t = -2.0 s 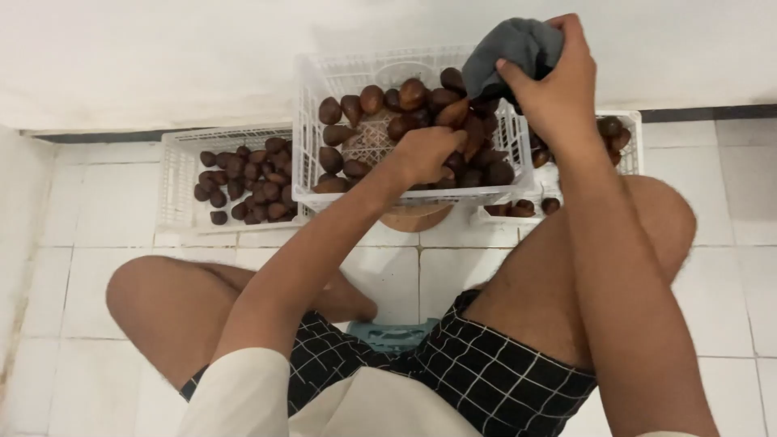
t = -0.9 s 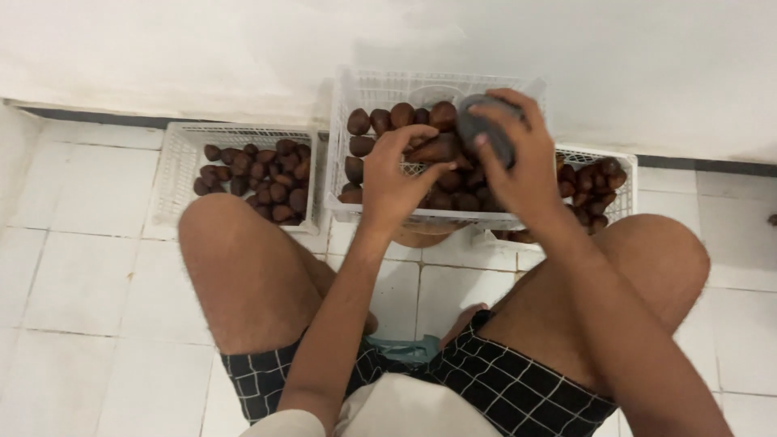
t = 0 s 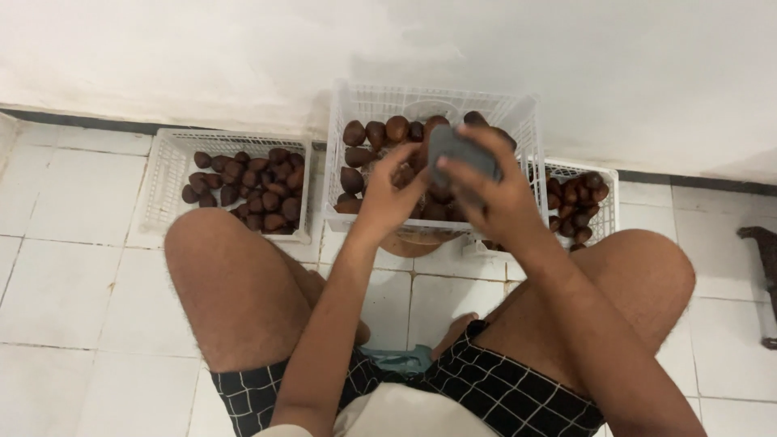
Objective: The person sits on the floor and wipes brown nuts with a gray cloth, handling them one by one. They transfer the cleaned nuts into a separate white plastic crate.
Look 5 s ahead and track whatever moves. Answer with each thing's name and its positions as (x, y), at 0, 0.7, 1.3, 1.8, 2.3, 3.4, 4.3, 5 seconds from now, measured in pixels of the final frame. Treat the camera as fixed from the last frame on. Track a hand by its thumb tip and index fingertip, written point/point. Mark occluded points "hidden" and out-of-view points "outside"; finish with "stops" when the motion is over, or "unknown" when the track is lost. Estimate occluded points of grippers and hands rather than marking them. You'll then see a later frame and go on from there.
gray cloth: (459, 155) (467, 160) (489, 153) (485, 154) (488, 156) (482, 169) (486, 152) (491, 149)
brown pointed salak fruit: (421, 157) (431, 162) (434, 154) (447, 159) (442, 162) (421, 153) (436, 158) (450, 140)
left hand: (441, 165)/(436, 146) (444, 172)/(442, 143) (437, 163)/(424, 161) (459, 176)/(451, 139) (451, 175)/(444, 134) (424, 165)/(406, 138) (420, 155)/(457, 157) (463, 161)/(452, 139)
right hand: (454, 176)/(442, 153) (461, 181)/(447, 157) (486, 163)/(482, 130) (471, 169)/(473, 135) (497, 150)/(485, 122) (478, 176)/(470, 139) (474, 172)/(473, 141) (487, 157)/(481, 121)

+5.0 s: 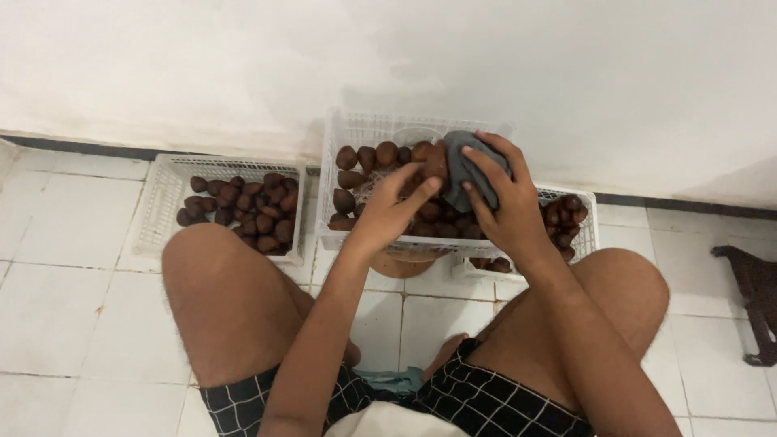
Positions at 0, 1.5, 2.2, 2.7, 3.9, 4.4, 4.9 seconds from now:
gray cloth: (471, 169) (439, 144) (456, 140) (470, 128) (461, 147) (445, 153) (459, 149)
brown pointed salak fruit: (435, 161) (401, 142) (415, 131) (417, 127) (416, 140) (406, 143) (419, 134)
left hand: (446, 179)/(437, 161) (409, 162)/(408, 131) (420, 151)/(405, 121) (427, 145)/(410, 120) (410, 150)/(424, 118) (414, 164)/(427, 119) (428, 154)/(418, 116)
right hand: (468, 176)/(461, 143) (439, 145)/(440, 103) (459, 140)/(460, 105) (482, 126)/(486, 92) (452, 162)/(443, 130) (433, 176)/(424, 149) (460, 144)/(456, 114)

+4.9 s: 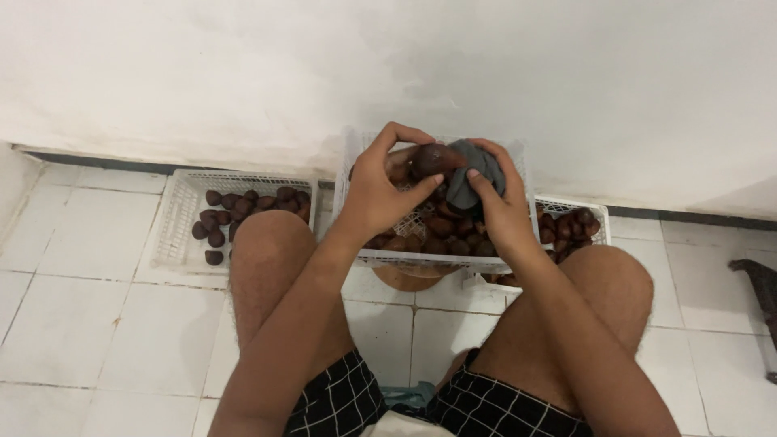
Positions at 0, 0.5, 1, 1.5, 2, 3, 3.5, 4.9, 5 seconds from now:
gray cloth: (474, 172) (497, 162) (486, 173) (472, 163) (462, 192) (424, 209) (445, 212) (538, 163) (551, 157)
brown pointed salak fruit: (435, 160) (436, 153) (446, 156) (431, 171) (415, 182) (279, 214) (271, 259) hidden hidden
left hand: (444, 179)/(434, 143) (447, 173)/(434, 141) (457, 171)/(461, 161) (444, 187)/(437, 155) (410, 193)/(414, 162) (269, 205)/(281, 195) (253, 249)/(257, 250) (408, 200)/(414, 176) (418, 199)/(418, 184)
right hand: (475, 168)/(470, 138) (524, 144)/(503, 140) (477, 194)/(466, 178) (464, 177)/(445, 148) (461, 193)/(446, 163) (429, 227)/(405, 194) (455, 232)/(429, 199) (536, 173)/(557, 136) (544, 169)/(568, 133)

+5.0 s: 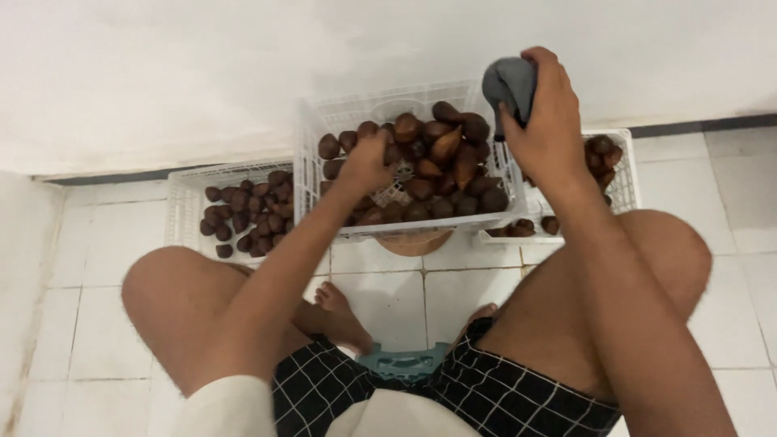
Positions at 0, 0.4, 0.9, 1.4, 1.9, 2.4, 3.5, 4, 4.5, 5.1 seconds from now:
gray cloth: (510, 89) (420, 127) (429, 106) (431, 98) (424, 97) (423, 104) (410, 107) (417, 106) (397, 135) (406, 107)
brown pointed salak fruit: (391, 154) (381, 136) (384, 116) (370, 93) (377, 103) (379, 112) (364, 89) (365, 91) (352, 90) (356, 111)
left hand: (393, 162)/(389, 146) (404, 161)/(409, 140) (392, 142)/(387, 92) (378, 121)/(375, 70) (384, 128)/(386, 79) (386, 137)/(389, 93) (378, 114)/(370, 68) (374, 115)/(364, 62) (367, 105)/(349, 58) (380, 137)/(362, 79)
right hand: (505, 105)/(524, 55) (405, 155)/(391, 129) (427, 114)/(409, 82) (428, 87)/(427, 57) (424, 89)/(421, 56) (414, 111)/(415, 65) (405, 103)/(405, 60) (422, 101)/(414, 59) (390, 123)/(386, 85) (404, 116)/(401, 69)

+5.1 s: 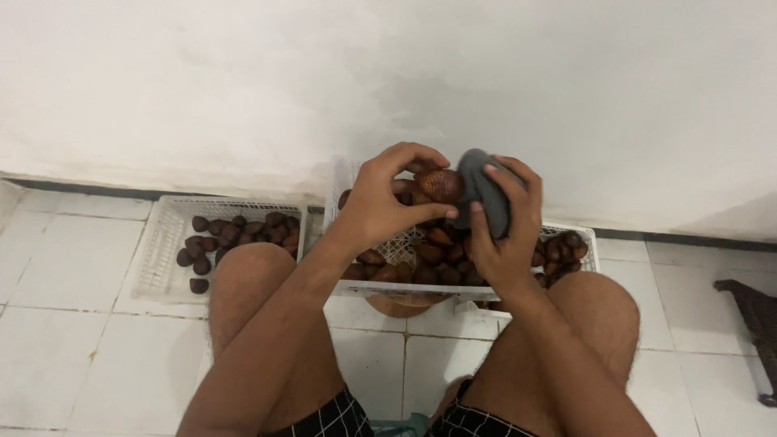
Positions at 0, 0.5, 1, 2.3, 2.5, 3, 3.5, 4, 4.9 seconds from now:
gray cloth: (483, 191) (468, 201) (472, 211) (473, 194) (467, 199) (468, 200) (482, 199) (483, 211) (494, 189)
brown pointed salak fruit: (439, 186) (436, 189) (432, 186) (430, 188) (427, 183) (436, 184) (426, 174) (454, 176) (449, 196)
left hand: (457, 211)/(450, 162) (464, 215)/(443, 178) (447, 207)/(430, 165) (440, 209)/(440, 172) (434, 202)/(444, 170) (432, 195)/(443, 173) (418, 187)/(430, 166) (454, 177)/(468, 170) (457, 209)/(456, 178)
right hand: (478, 197)/(487, 163) (469, 206)/(476, 173) (466, 218)/(470, 191) (472, 193)/(470, 162) (460, 209)/(457, 179) (469, 194)/(467, 163) (489, 190)/(481, 162) (476, 227)/(468, 208) (491, 191)/(490, 160)

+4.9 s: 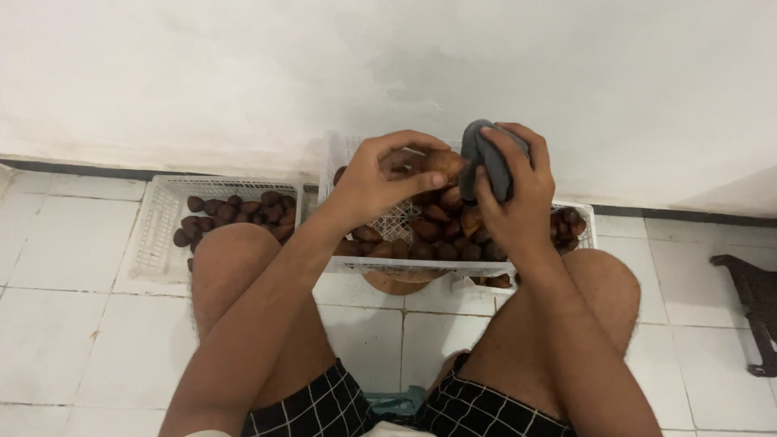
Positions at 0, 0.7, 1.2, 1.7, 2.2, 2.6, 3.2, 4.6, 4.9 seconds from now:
gray cloth: (489, 159) (466, 178) (462, 178) (469, 169) (489, 167) (471, 176) (507, 164) (480, 163) (501, 161)
brown pointed salak fruit: (443, 166) (429, 171) (428, 148) (433, 158) (436, 158) (452, 167) (440, 160) (444, 149) (431, 146)
left hand: (451, 179)/(450, 148) (432, 185)/(442, 155) (431, 163)/(435, 135) (436, 171)/(434, 143) (438, 171)/(435, 143) (454, 181)/(453, 148) (442, 173)/(442, 145) (448, 162)/(443, 126) (436, 159)/(429, 130)
right hand: (487, 161)/(485, 127) (468, 181)/(467, 146) (450, 196)/(451, 166) (473, 170)/(474, 133) (507, 168)/(502, 138) (475, 165)/(469, 135) (524, 152)/(523, 129) (469, 171)/(483, 124) (491, 168)/(523, 124)

